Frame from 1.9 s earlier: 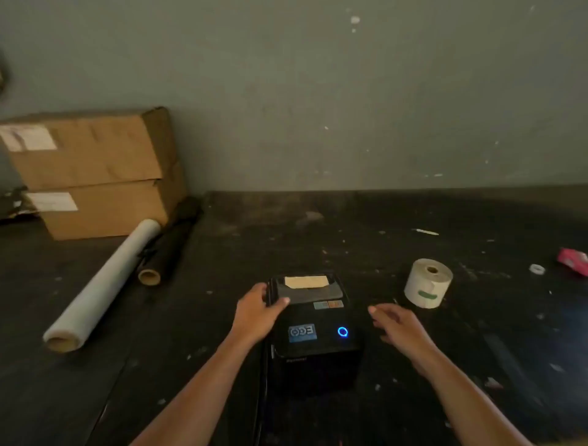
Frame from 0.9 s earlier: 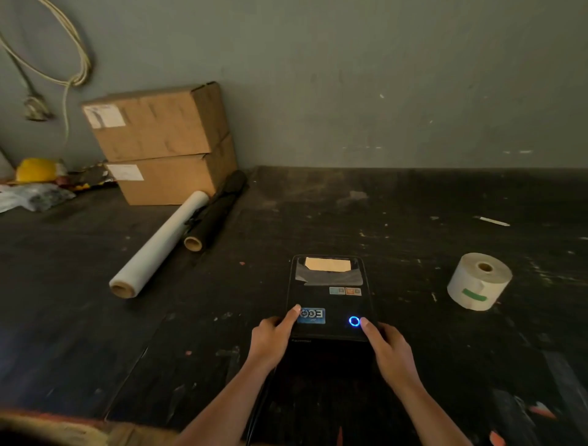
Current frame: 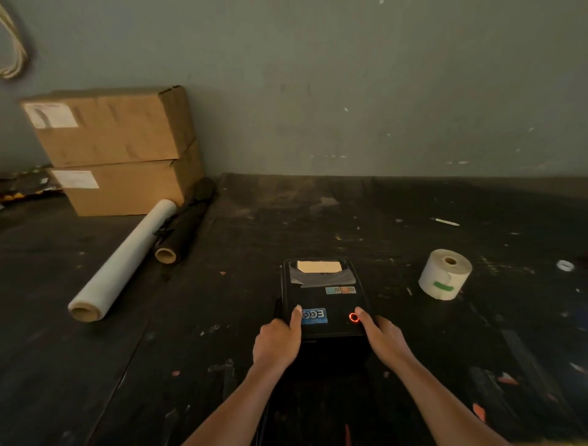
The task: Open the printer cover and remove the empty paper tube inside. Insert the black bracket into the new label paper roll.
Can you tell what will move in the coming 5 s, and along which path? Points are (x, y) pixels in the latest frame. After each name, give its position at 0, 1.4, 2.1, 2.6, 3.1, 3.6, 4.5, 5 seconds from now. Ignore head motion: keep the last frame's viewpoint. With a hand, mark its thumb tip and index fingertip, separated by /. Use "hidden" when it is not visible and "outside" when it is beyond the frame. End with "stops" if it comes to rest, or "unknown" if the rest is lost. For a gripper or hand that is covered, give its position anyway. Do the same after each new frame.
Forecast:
black label printer cover: (324, 299) (317, 229) (315, 226) (317, 231) stops
empty brown cardboard tube: hidden (321, 288) (321, 288) (321, 288) (321, 284) (379, 282) (423, 321) (422, 322)
black spindle bracket: hidden hidden hidden hidden (344, 281) (410, 284) (444, 317) (442, 318)
flat black bracket end guide: hidden hidden hidden hidden (298, 284) (347, 279) (399, 321) (398, 322)
left hand: (299, 306)/(294, 336) (299, 200)/(295, 223) (289, 199)/(294, 217) (301, 291)/(297, 282) (300, 282)/(305, 285) (352, 270)/(357, 277) (399, 315)/(396, 315) (402, 317)/(390, 314)
right hand: (356, 306)/(362, 317) (345, 206)/(350, 203) (347, 204)/(352, 204) (342, 289)/(346, 281) (340, 290)/(340, 271) (412, 286)/(409, 272) (444, 312)/(436, 308) (440, 314)/(432, 311)

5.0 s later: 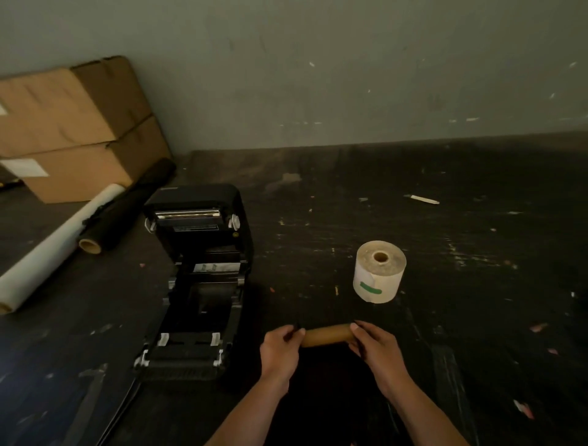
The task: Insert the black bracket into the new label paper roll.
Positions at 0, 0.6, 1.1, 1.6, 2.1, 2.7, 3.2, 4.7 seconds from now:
empty brown cardboard tube: (328, 335) (335, 319) (352, 317) (345, 319) (340, 319) (325, 328) (317, 342) (321, 349)
black spindle bracket: (355, 331) (361, 313) (380, 310) (374, 313) (368, 314) (374, 320) (374, 327) (376, 365)
flat black bracket end guide: (299, 333) (306, 323) (293, 322) (307, 313) hidden hidden hidden hidden
left hand: (302, 328)/(296, 322) (313, 321)/(307, 314) (302, 331)/(294, 320) (314, 309)/(310, 301) (330, 328)/(329, 317) (315, 338)/(314, 325) (311, 354)/(304, 331) (348, 376)/(348, 354)
right hand: (350, 326)/(349, 320) (355, 308)/(358, 301) (376, 309)/(377, 303) (368, 308)/(370, 301) (363, 310)/(361, 303) (391, 313)/(389, 308) (403, 319)/(403, 312) (409, 356)/(406, 353)

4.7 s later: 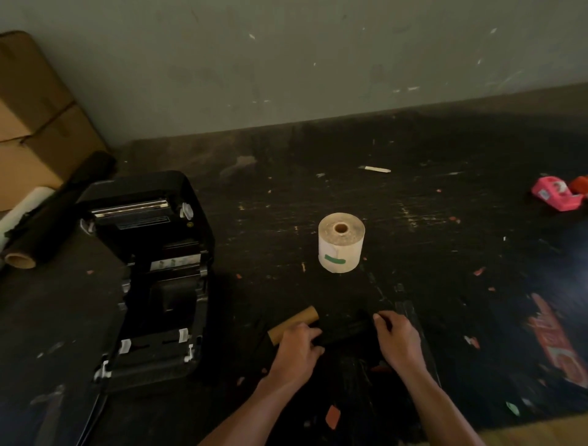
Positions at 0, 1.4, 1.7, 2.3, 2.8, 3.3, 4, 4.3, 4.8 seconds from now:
white label paper roll: (341, 242) (336, 244) (321, 257) (320, 254) (317, 258) (290, 257) (287, 270) (289, 272) (302, 285)
green tape strip: (334, 259) (332, 243) (320, 254) (320, 249) (319, 251) (343, 247) (351, 288) stops
left hand: (323, 345)/(321, 325) (317, 232)/(312, 244) (308, 240)/(306, 250) (311, 240)/(303, 246) (309, 242)/(298, 249) (277, 243)/(271, 256) (271, 259)/(266, 271) (274, 260)/(266, 273) (287, 272)/(283, 274)
right hand: (376, 315)/(373, 314) (345, 226)/(350, 228) (335, 243)/(341, 250) (321, 235)/(315, 219) (320, 243)/(313, 237) (349, 239)/(344, 236) (351, 283)/(348, 279) (350, 290)/(344, 282) (315, 267)/(317, 275)

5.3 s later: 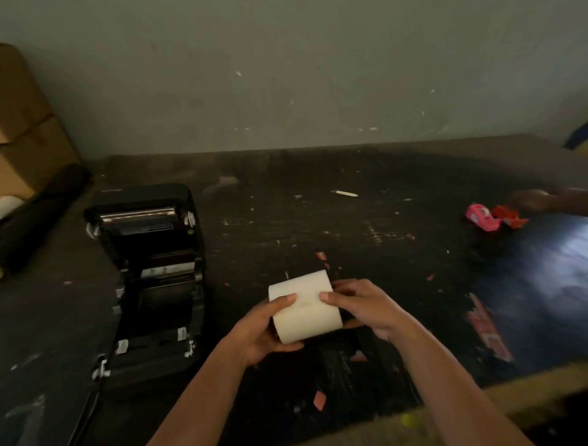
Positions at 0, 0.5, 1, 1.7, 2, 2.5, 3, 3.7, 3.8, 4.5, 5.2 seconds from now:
black spindle bracket: (327, 328) (327, 329) (333, 317) (347, 261) (342, 266) (330, 273) (331, 261) hidden hidden hidden (306, 296)
white label paper roll: (305, 306) (272, 315) (264, 306) (290, 289) (300, 291) (303, 291) (306, 286) (317, 281) (318, 282) (336, 268) (333, 289)
left hand: (300, 299)/(296, 296) (262, 312)/(255, 312) (245, 308)/(246, 302) (277, 288)/(276, 282) (285, 290)/(286, 285) (290, 290)/(289, 286) (297, 286)/(293, 281) (320, 284)/(300, 268) (321, 285)/(301, 267) (345, 271)/(318, 242) (255, 341)/(246, 323)
right hand: (318, 293)/(318, 292) (344, 307)/(356, 317) (344, 310)/(348, 308) (365, 252)/(369, 249) (348, 260)/(353, 250) (329, 270)/(326, 266) (333, 262)/(333, 265) (339, 255)/(339, 264) (342, 256)/(340, 263) (355, 252)/(354, 256) (350, 271)/(354, 273)

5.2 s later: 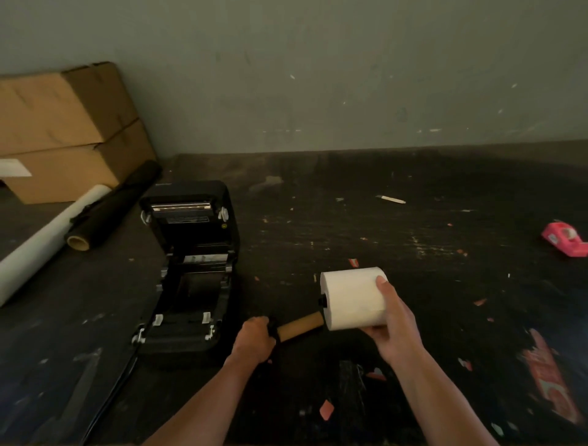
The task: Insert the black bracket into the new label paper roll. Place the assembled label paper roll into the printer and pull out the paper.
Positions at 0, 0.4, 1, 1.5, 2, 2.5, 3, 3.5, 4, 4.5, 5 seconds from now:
black spindle bracket: (322, 301) (324, 311) (325, 311) (315, 292) (332, 283) (350, 273) (369, 262) (319, 255) (205, 254) (193, 241) (215, 258)
flat black bracket end guide: (273, 329) (273, 325) (267, 318) (287, 282) (304, 284) (309, 291) (300, 284) hidden hidden hidden hidden
white label paper roll: (354, 298) (356, 304) (357, 305) (347, 286) (338, 279) (340, 278) (332, 273) (288, 276) (193, 282) (168, 254) (189, 260)
left hand: (273, 337)/(268, 318) (272, 330)/(264, 319) (263, 325)/(261, 321) (287, 293)/(290, 276) (309, 304)/(313, 275) (315, 301)/(314, 271) (299, 283)/(304, 268) (259, 279)/(263, 282) (155, 290)/(167, 296) (133, 242)/(143, 254) (161, 241)/(167, 253)
right hand: (371, 282)/(381, 285) (373, 288)/(383, 291) (375, 288)/(384, 290) (366, 271)/(377, 273) (354, 262)/(366, 264) (356, 262)/(373, 265) (350, 261)/(370, 259) (297, 262)/(314, 246) (214, 254)/(213, 240) (188, 244)/(187, 240) (215, 260)/(217, 254)

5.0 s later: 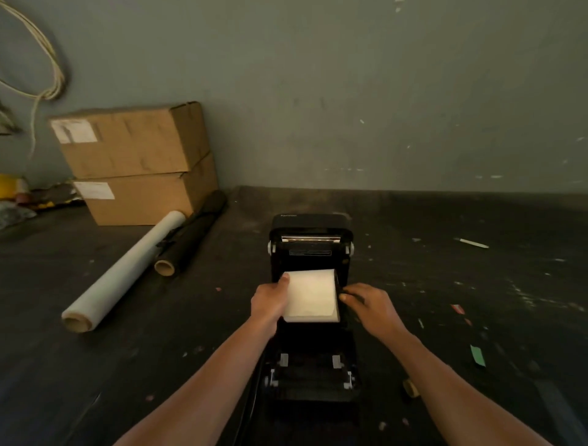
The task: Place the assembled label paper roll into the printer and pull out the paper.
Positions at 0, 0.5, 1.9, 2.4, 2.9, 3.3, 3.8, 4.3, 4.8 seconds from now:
black spindle bracket: (339, 295) (337, 312) hidden hidden hidden hidden hidden hidden hidden
white label paper roll: (311, 295) (309, 312) (310, 320) stops
left hand: (284, 273)/(280, 286) (282, 290)/(282, 302) (295, 314)/(286, 326) (292, 336)/(289, 336) (290, 339)/(288, 341) (293, 343)/(287, 352) (293, 342)/(287, 350) stops
right hand: (344, 297)/(340, 290) (339, 317)/(335, 309) (325, 337)/(335, 326) (330, 332)/(334, 326) (325, 337)/(331, 349) (325, 340)/(333, 352) (328, 340)/(332, 350) (328, 343)/(333, 347) (333, 338)/(332, 345)

